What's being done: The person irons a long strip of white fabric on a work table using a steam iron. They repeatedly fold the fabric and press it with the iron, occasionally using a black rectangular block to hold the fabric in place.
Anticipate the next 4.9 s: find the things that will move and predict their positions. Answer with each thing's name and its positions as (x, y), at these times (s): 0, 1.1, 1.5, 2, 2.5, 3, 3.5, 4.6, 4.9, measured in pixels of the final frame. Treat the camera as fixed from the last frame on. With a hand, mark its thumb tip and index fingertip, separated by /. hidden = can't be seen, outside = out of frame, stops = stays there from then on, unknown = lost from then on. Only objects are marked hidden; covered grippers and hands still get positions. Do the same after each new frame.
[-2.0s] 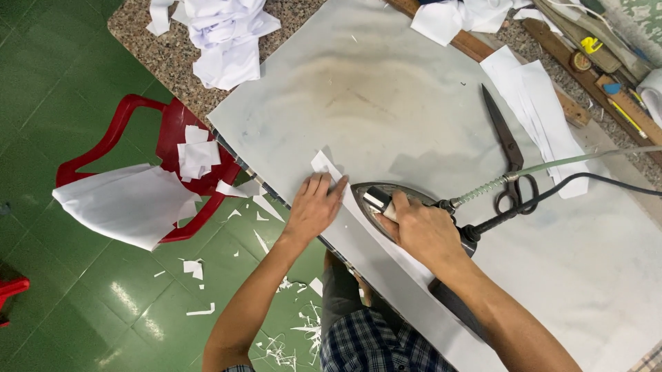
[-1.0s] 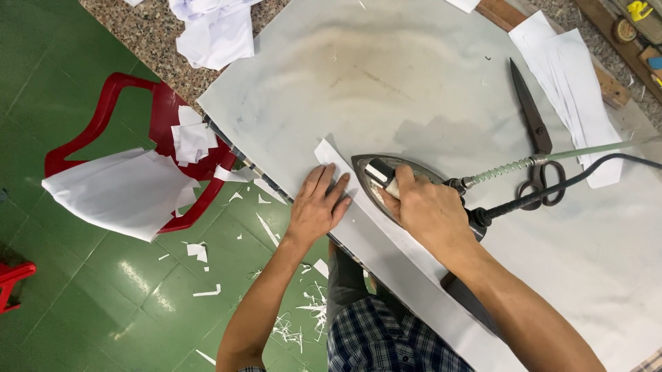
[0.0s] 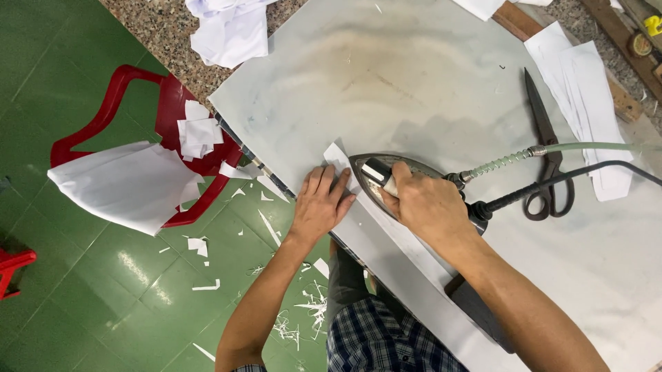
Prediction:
steam iron: (416, 193) (414, 194) (414, 194) (419, 199) (423, 200) (403, 175) (392, 164) (390, 172) (388, 171)
black rectangular block: (485, 312) (485, 312) (485, 312) (485, 312) (485, 312) (485, 312) (485, 312) (463, 277) (438, 253)
left hand: (355, 195)/(349, 171) (347, 194)/(344, 162) (346, 193)/(344, 163) (348, 188)/(339, 154) (351, 192)/(343, 157) (344, 194)/(340, 161) (344, 195)/(335, 162) (466, 287)/(473, 279) (454, 276)/(466, 249)
right hand: (384, 195)/(401, 181) (399, 215)/(414, 183) (414, 223)/(415, 188) (382, 200)/(401, 173) (388, 201)/(405, 174) (365, 176)/(388, 155) (356, 168)/(380, 153) (345, 164)/(368, 150) (345, 164)/(366, 151)

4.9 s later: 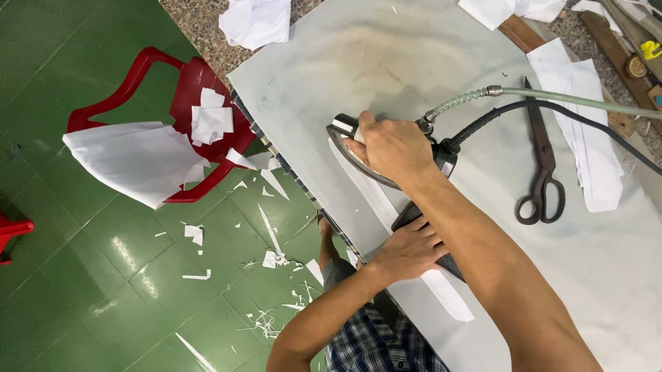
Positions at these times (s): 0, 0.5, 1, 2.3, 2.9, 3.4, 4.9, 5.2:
steam iron: (391, 154) (386, 151) (387, 151) (414, 174) (490, 274) (478, 250) (449, 221) (444, 211)
black rectangular block: (431, 243) (430, 241) (428, 239) (348, 109) (348, 133) (341, 95) (316, 71) (318, 68)
left hand: (444, 268)/(459, 242) (444, 268)/(456, 242) (440, 264)/(449, 246) (345, 140)/(361, 111) (318, 151)/(355, 132) (392, 243)/(394, 212) (329, 91)/(321, 61) (329, 93)/(317, 65)
right hand: (351, 143)/(372, 133) (344, 143)/(367, 132) (344, 142)/(366, 132) (374, 173)/(385, 156) (449, 271)/(465, 254) (437, 241)/(457, 220) (406, 214)/(435, 208) (404, 204)/(426, 193)

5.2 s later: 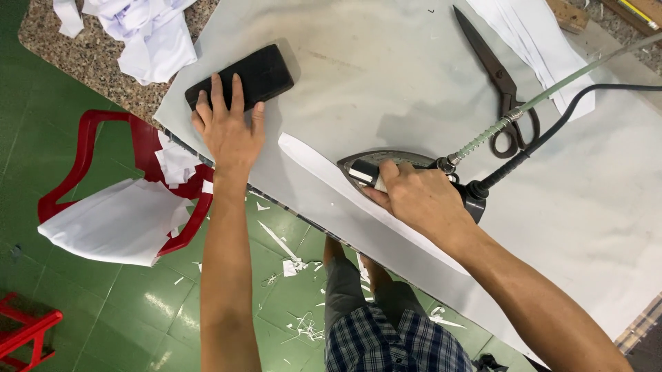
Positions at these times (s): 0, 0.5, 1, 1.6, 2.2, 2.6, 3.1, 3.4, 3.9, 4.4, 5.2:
steam iron: (412, 185) (394, 176) (364, 152) (357, 146) (349, 139) (411, 186) (495, 238) (568, 287) (597, 315) (590, 302) (502, 244)
black rectangular block: (239, 81) (240, 86) (240, 86) (240, 86) (240, 86) (240, 86) (240, 86) (244, 84) (390, 165) (433, 212) (370, 137)
left hand: (259, 102)/(236, 79) (310, 174)/(299, 155) (308, 178)/(295, 147) (306, 179)/(288, 149) (304, 179)/(288, 151) (302, 179)/(288, 153) (300, 170)/(284, 142) (256, 108)/(243, 67) (380, 192)/(403, 162) (423, 234)/(456, 214) (378, 168)/(383, 131)
right hand: (370, 191)/(390, 171) (349, 181)/(372, 162) (318, 160)/(342, 144) (308, 156)/(331, 142) (300, 151)/(321, 135) (365, 196)/(385, 176) (450, 236)/(475, 222) (563, 266)/(586, 269) (594, 340)/(622, 328) (587, 343)/(615, 318) (460, 240)/(476, 225)

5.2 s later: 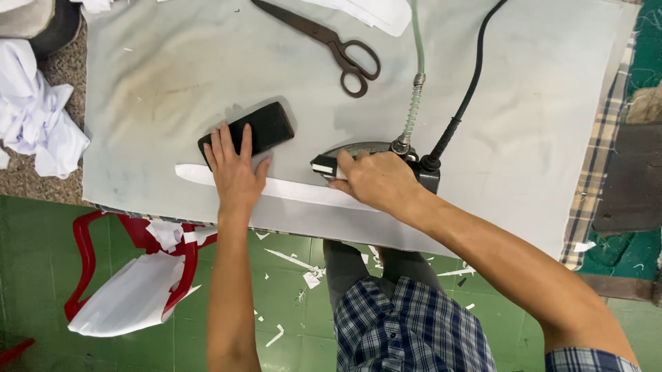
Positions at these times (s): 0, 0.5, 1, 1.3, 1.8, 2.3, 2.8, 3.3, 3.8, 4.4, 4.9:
steam iron: (378, 170) (371, 183) (519, 210) (551, 190) (540, 185) stops
black rectangular block: (246, 134) (272, 166) (383, 193) (399, 133) stops
long narrow white fabric strip: (281, 189) (281, 189) (281, 189) (289, 190) (283, 183) (188, 98) (185, 92) stops
wide tapered white fabric piece: (367, 8) (367, 8) (367, 8) (367, 8) (367, 8) outside (362, 134) (339, 189) (327, 256) (308, 202) (316, 209)
left hand: (267, 156)/(247, 125) (283, 186)/(278, 154) (382, 214)/(394, 186) (351, 185)/(345, 160) (254, 197)/(242, 162) (260, 116)/(252, 84) (368, 142)/(367, 138) (346, 205)/(330, 184) (335, 264)/(323, 265) (350, 208)/(361, 194) (347, 225)/(371, 210)
right hand: (334, 184)/(349, 165) (333, 213)/(351, 190) (497, 198)/(521, 186) (530, 221)/(563, 186) (400, 73)/(404, 59) (390, 1)/(405, 3) (357, 99)/(366, 60) (387, 209)/(379, 185) (362, 272)/(358, 267) (367, 207)/(366, 211) (519, 228)/(567, 199)

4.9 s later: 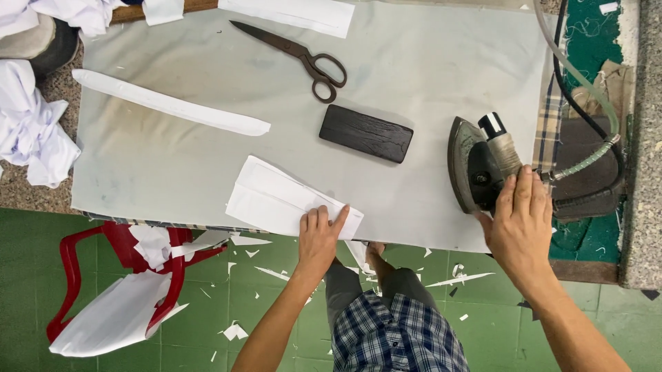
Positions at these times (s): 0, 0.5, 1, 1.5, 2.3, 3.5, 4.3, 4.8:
steam iron: (491, 168) (488, 183) (396, 203) (395, 205) (396, 205) (376, 194) (373, 195) (357, 188)
black rectangular block: (366, 133) (366, 133) (366, 133) (366, 133) (366, 133) (371, 133) (370, 116) (370, 116)
left hand: (324, 221)/(345, 205) (327, 222)/(346, 208) (332, 222)/(348, 208) (310, 193)/(304, 183) (210, 173)/(209, 151) (343, 155)/(350, 128) (309, 199)/(306, 183) (292, 188)/(289, 173)
right hand: (477, 211)/(511, 178) (483, 170)/(495, 155) (367, 201)/(381, 181) (364, 216)/(375, 192) (433, 236)/(389, 218) (338, 208)/(355, 196) (346, 203)/(350, 182) (336, 202)/(340, 189)

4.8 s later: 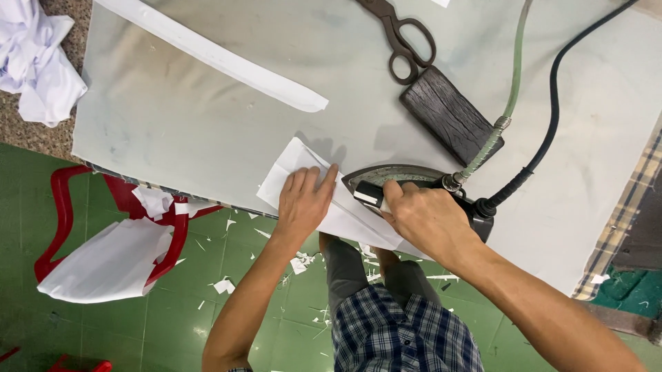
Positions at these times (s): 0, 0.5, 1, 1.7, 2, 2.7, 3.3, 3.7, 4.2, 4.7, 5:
steam iron: (417, 202) (402, 186) (395, 178) (375, 167) (359, 160) (349, 155) (352, 155) (352, 157) (449, 219) (495, 259) (555, 223)
black rectangular block: (451, 117) (451, 117) (451, 117) (451, 117) (451, 117) (459, 119) (412, 237) (231, 177) (327, 157) (368, 196) (413, 217)
left hand: (337, 183)/(337, 166) (336, 191)/(333, 171) (324, 178)/(320, 159) (316, 182)/(312, 153) (313, 182)/(306, 152) (499, 186)/(479, 138) (444, 271)/(456, 234) (241, 201)/(216, 170) (330, 178)/(349, 148) (363, 218)/(390, 192) (401, 235)/(436, 214)
right hand: (391, 214)/(401, 201) (374, 188)/(385, 180) (369, 181)/(379, 175) (331, 174)/(358, 155) (320, 164)/(345, 152) (299, 162)/(322, 151) (303, 166)/(326, 150) (302, 165)/(326, 156) (403, 225)/(427, 211) (452, 275)/(468, 257) (530, 199)/(561, 187)

